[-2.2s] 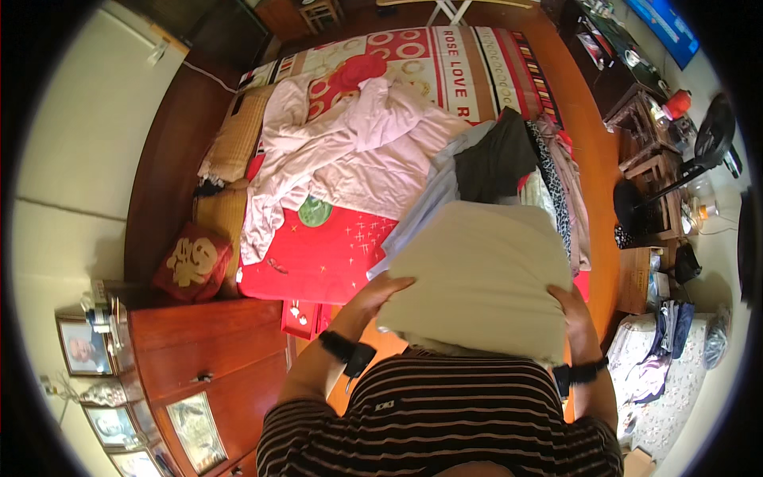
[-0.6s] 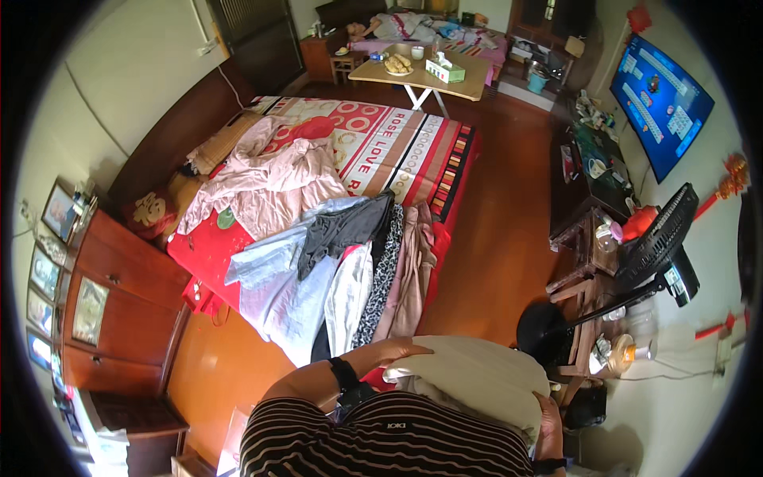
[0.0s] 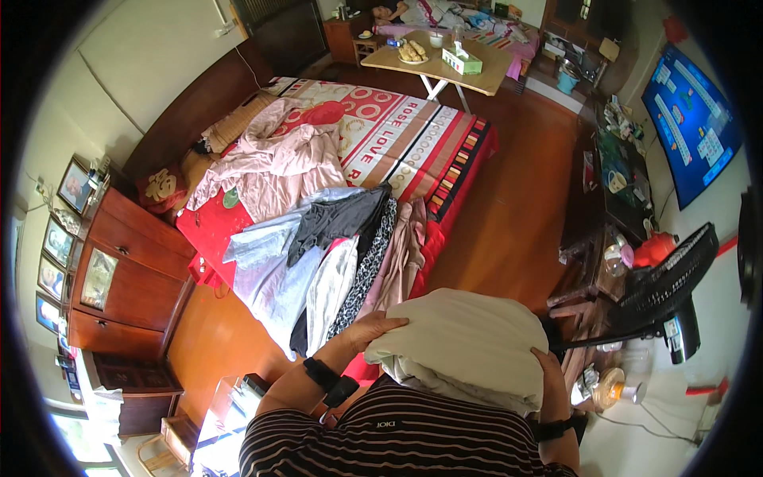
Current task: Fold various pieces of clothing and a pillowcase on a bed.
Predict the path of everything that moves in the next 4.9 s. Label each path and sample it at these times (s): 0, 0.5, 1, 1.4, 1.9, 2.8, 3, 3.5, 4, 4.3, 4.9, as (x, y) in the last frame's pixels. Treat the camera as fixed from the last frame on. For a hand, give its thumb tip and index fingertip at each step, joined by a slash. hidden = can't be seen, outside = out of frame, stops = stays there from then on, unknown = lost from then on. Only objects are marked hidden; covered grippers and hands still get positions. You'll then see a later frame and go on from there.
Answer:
folded white cloth: (463, 346) (463, 264) (454, 150) (432, 151) stops
light blue garment: (272, 265) (272, 265) (272, 265) (272, 265) (272, 265) (272, 265) (274, 276) (256, 253) (197, 226) (198, 262) (262, 230)
left hand: (408, 316)/(414, 321) (411, 196)/(419, 206) (410, 91)/(410, 100) (395, 174)/(395, 179) (366, 306)/(368, 311) (308, 324)/(302, 322) (299, 306)/(298, 304) (226, 247)/(221, 248) (80, 179)/(81, 184) (77, 314)/(77, 317) (165, 259)/(138, 236)
right hand: (537, 346)/(530, 338) (532, 240)/(524, 246) (504, 128)/(501, 134) (483, 178)/(481, 182) (444, 218)/(442, 219) (429, 288)/(426, 289) (452, 283)/(452, 283) (414, 275)/(410, 273) (284, 218)/(281, 203) (281, 127)/(278, 129) (200, 78)/(193, 63)

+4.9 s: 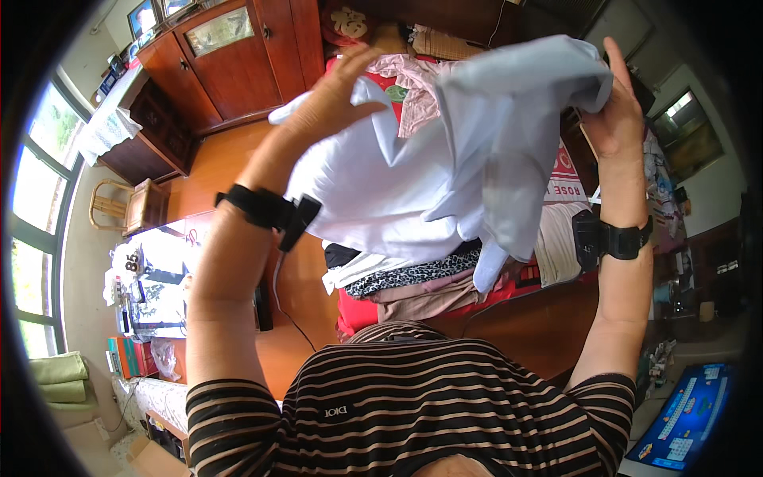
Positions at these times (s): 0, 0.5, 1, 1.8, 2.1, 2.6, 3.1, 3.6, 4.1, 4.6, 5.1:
light blue garment: (447, 167) (487, 137) (501, 127) (424, 193) (430, 186) (442, 158) (447, 176) (433, 185) (447, 207) (428, 205) (405, 198)
left hand: (380, 98)/(386, 50) (416, 177)/(418, 176) (461, 194)/(459, 184) (461, 102)/(472, 95) (462, 72)/(457, 68) (427, 215)/(430, 205) (354, 159)/(363, 153) (335, 128)/(342, 124) (339, 174)/(338, 159) (295, 122)/(298, 126) (272, 99)/(264, 104)
right hand: (602, 66)/(595, 40) (628, 43)/(609, 12) (645, 74)/(629, 37) (553, 160)/(560, 121) (471, 108)/(471, 91) (499, 23)/outside (622, 81)/(619, 57) (654, 136)/(649, 125) (672, 146)/(665, 118) (642, 157)/(634, 138) (612, 138)/(604, 129)

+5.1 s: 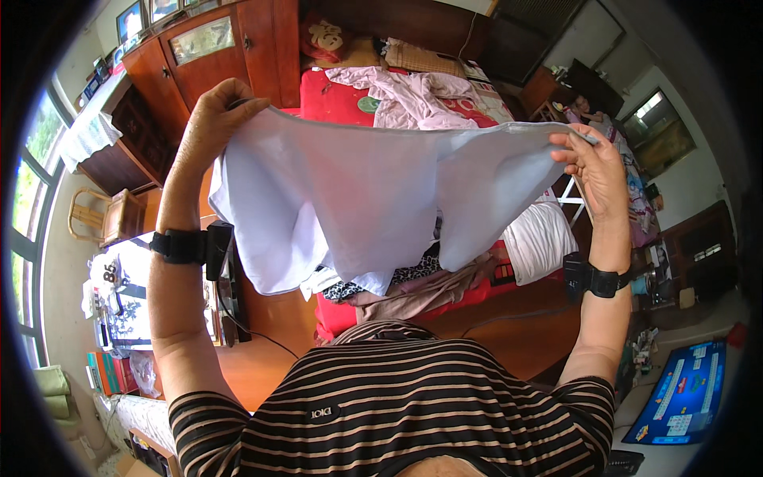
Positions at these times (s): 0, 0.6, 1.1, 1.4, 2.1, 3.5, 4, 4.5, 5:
light blue garment: (381, 197) (379, 195) (392, 213) (385, 199) (395, 196) (364, 228) (375, 238) (340, 259) (303, 265)
left hand: (263, 98)/(254, 102) (261, 109)/(259, 114) (271, 119)/(266, 123) (261, 133)/(262, 136) (248, 135)/(264, 136) (273, 112)/(272, 115) (340, 169)/(352, 161) (370, 209)/(368, 209) (310, 209)/(308, 205)
right hand: (574, 130)/(568, 122) (559, 115)/(551, 112) (565, 119)/(560, 118) (614, 117)/(600, 115) (673, 146)/(657, 142) (542, 108)/(536, 111) (492, 113)/(477, 127) (380, 182)/(395, 171) (346, 203)/(362, 189)

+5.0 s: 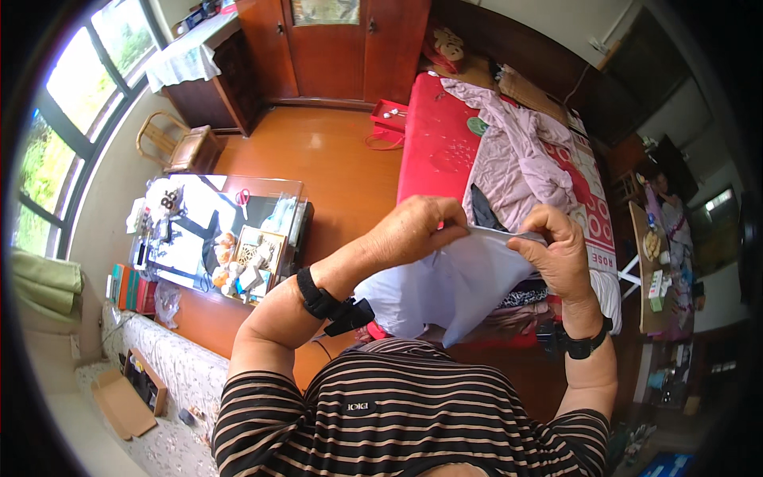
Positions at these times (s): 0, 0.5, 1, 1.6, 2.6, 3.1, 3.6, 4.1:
light blue garment: (444, 280) (365, 234) (254, 188) (227, 135) (238, 51) (255, 36) (314, 70) (419, 127)
left hand: (462, 230)/(460, 225) (380, 157)/(386, 159) (276, 135)/(290, 137) (222, 90)/(243, 85) (235, 3)/(241, 2) (186, 31)/(186, 31) outside (546, 61)/(541, 55)
right hand: (508, 241)/(527, 234) (383, 270)/(376, 262) (265, 152)/(303, 112) (275, 146)/(274, 144) (342, 81)/(339, 82) (314, 35)/(317, 40) (336, 72)/(330, 79) (381, 147)/(382, 156)

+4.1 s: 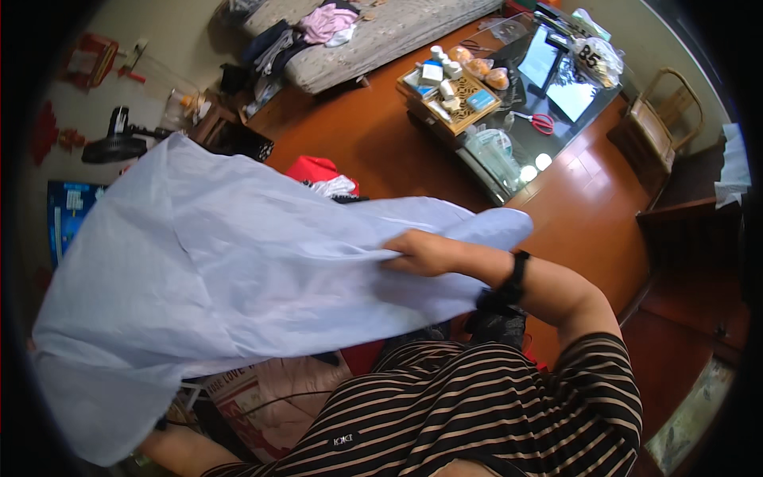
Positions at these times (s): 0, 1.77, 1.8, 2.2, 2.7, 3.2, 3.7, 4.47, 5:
light blue garment: (238, 268) (376, 378) (376, 378) (377, 377) (377, 375) (381, 367) (382, 371) stops
left hand: (54, 351)/(53, 356) (361, 377)/(367, 372) (362, 377)/(368, 371) (364, 376)/(369, 369) (370, 369)/(371, 366) (364, 351)/(369, 347) (368, 363)/(368, 349) (370, 367)/(371, 355) (370, 371)/(369, 353)
right hand: (386, 267)/(382, 261) (440, 350)/(426, 346) (441, 350)/(426, 347) (446, 349)/(433, 343) (444, 356)/(437, 350) (432, 366)/(426, 344) (438, 361)/(432, 349) (441, 363)/(438, 354) (443, 359)/(441, 352)

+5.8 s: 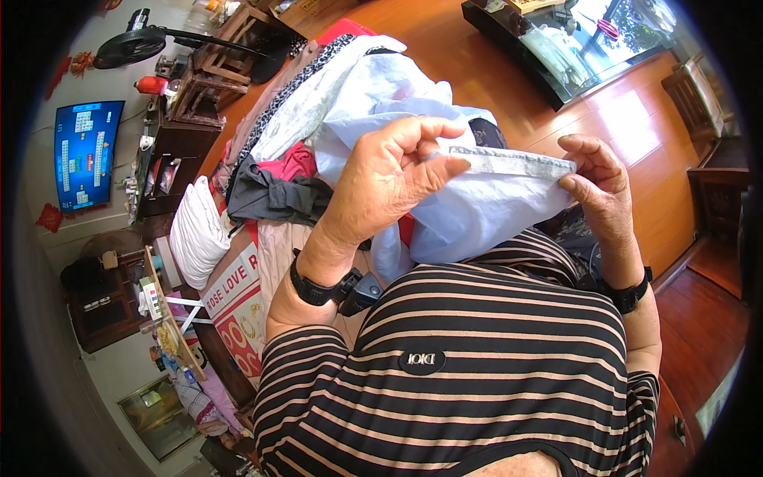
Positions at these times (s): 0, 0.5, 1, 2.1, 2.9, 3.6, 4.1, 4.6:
light blue garment: (459, 197) (460, 195) (467, 189) (470, 192) (459, 198) (459, 206) (462, 199) (444, 183)
left hand: (455, 166)/(462, 133) (463, 152)/(461, 161) (447, 136)/(448, 148) (458, 147)/(468, 151) (455, 159)/(460, 164) (472, 162)/(472, 167) (462, 153)/(465, 160) (409, 154)/(411, 131)
right hand: (565, 177)/(562, 142) (559, 176)/(552, 150) (566, 168)/(550, 150) (572, 158)/(561, 138) (567, 158)/(555, 143) (503, 179)/(499, 183) (534, 177)/(523, 183) (551, 167)/(552, 171)

